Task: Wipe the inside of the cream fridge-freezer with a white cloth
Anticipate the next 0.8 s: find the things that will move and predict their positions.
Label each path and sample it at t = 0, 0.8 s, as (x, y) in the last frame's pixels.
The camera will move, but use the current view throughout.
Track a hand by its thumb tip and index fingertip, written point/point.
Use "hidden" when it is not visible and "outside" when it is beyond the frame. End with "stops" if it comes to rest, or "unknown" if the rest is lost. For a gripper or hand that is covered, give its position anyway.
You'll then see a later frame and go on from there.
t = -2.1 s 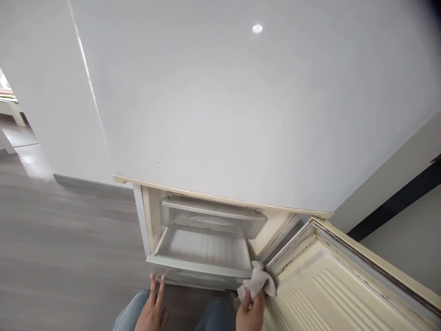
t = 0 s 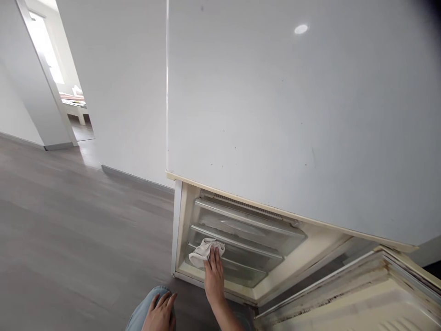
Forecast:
white cloth: (206, 251) (239, 266)
right hand: (210, 265)/(202, 253) (247, 282)/(235, 266)

